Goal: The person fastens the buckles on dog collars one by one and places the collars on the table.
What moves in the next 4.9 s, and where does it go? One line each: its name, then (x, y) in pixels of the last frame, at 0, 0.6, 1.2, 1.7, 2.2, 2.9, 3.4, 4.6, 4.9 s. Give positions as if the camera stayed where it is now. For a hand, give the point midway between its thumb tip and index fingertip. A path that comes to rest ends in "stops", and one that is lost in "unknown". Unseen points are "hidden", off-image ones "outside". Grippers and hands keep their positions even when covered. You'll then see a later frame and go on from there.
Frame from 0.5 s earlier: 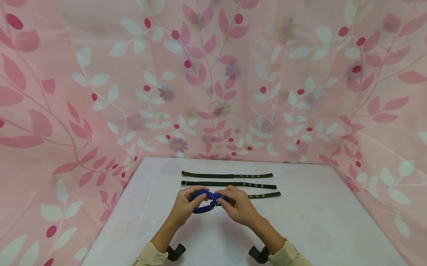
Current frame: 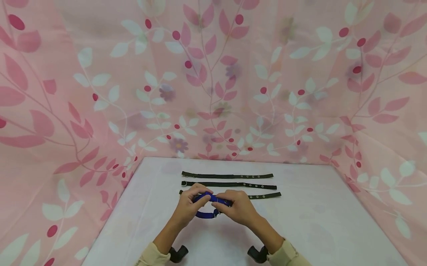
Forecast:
blue dog collar: (211, 202) (211, 202) (211, 199) (214, 198) (215, 197) (225, 201) (224, 202) (208, 202) (205, 203)
left hand: (210, 196) (208, 192) (205, 189) (194, 181) (193, 180) (205, 193) (218, 197) (202, 203) (199, 205)
right hand: (210, 203) (211, 202) (212, 197) (215, 197) (219, 194) (226, 188) (226, 184) (209, 203) (205, 203)

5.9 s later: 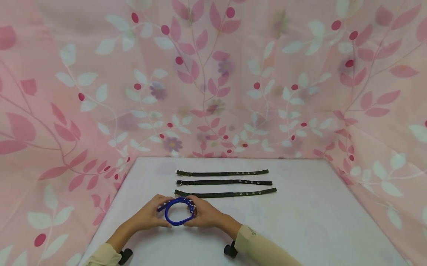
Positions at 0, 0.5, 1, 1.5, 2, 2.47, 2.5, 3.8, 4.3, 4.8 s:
blue dog collar: (179, 211) (175, 215) (175, 218) stops
left hand: (172, 214) (168, 218) (168, 220) (168, 221) (162, 211) (167, 199) (168, 198) (188, 194) (187, 197) (181, 196)
right hand: (182, 214) (179, 218) (179, 221) (179, 219) (187, 216) (207, 206) (208, 205) (251, 198) (258, 200) (262, 200)

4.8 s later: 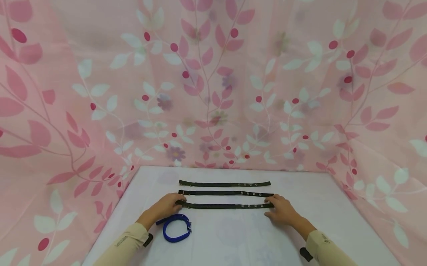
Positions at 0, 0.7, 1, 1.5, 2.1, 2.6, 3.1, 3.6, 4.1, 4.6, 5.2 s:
olive green dog collar: (225, 206) (225, 206) (227, 201) (227, 196) (227, 203) (227, 204) (225, 211) (223, 214) (225, 213) (226, 226) (226, 229)
left hand: (182, 205) (182, 201) (182, 194) (181, 183) (178, 181) (177, 183) (176, 183) (175, 189) (181, 185) (186, 192) (193, 198)
right hand: (264, 211) (268, 211) (267, 201) (269, 196) (266, 193) (263, 193) (262, 195) (259, 196) (260, 191) (254, 196) (251, 198)

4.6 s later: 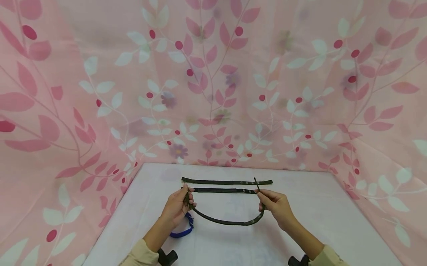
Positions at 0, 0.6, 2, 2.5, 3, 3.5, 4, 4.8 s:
olive green dog collar: (228, 222) (228, 225) (227, 221) (225, 220) (225, 222) (223, 224) (222, 224) (219, 209)
left hand: (189, 188) (196, 195) (213, 194) (214, 194) (217, 195) (218, 199) (215, 199) (208, 189)
right hand: (256, 194) (253, 196) (224, 202) (219, 201) (216, 198) (214, 198) (213, 204) (212, 204)

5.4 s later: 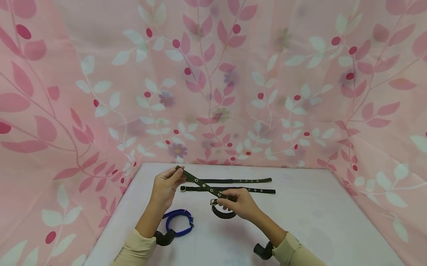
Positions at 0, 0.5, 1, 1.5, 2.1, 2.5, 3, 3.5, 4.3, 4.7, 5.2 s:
olive green dog collar: (218, 197) (219, 197) (221, 197) (224, 198) (224, 198) (224, 197) (223, 199) (226, 205) (227, 209) (224, 206) (221, 206)
left hand: (181, 169) (177, 168) (177, 169) (179, 172) (192, 183) (219, 202) (220, 205) (220, 212) (221, 213) (216, 206) (218, 205)
right hand: (216, 201) (217, 201) (222, 198) (224, 198) (226, 194) (225, 192) (223, 195) (224, 191) (228, 185) (232, 183) (232, 184)

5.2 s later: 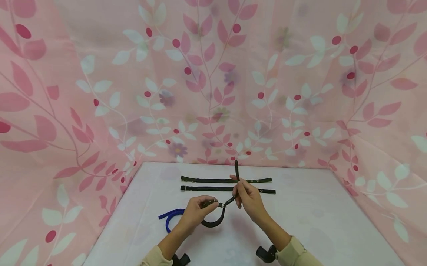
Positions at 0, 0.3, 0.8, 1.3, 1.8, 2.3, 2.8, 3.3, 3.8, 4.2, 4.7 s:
olive green dog collar: (221, 205) (220, 203) (217, 202) (216, 201) (215, 200) (213, 201) stops
left hand: (218, 205) (214, 201) (210, 198) (207, 195) (207, 194) (208, 195) (210, 198) (210, 200) (209, 199) (210, 197) (207, 192)
right hand: (232, 184) (235, 187) (231, 187) (227, 194) (224, 198) (221, 203) (220, 205) (218, 204) (214, 205) (210, 203) (211, 202)

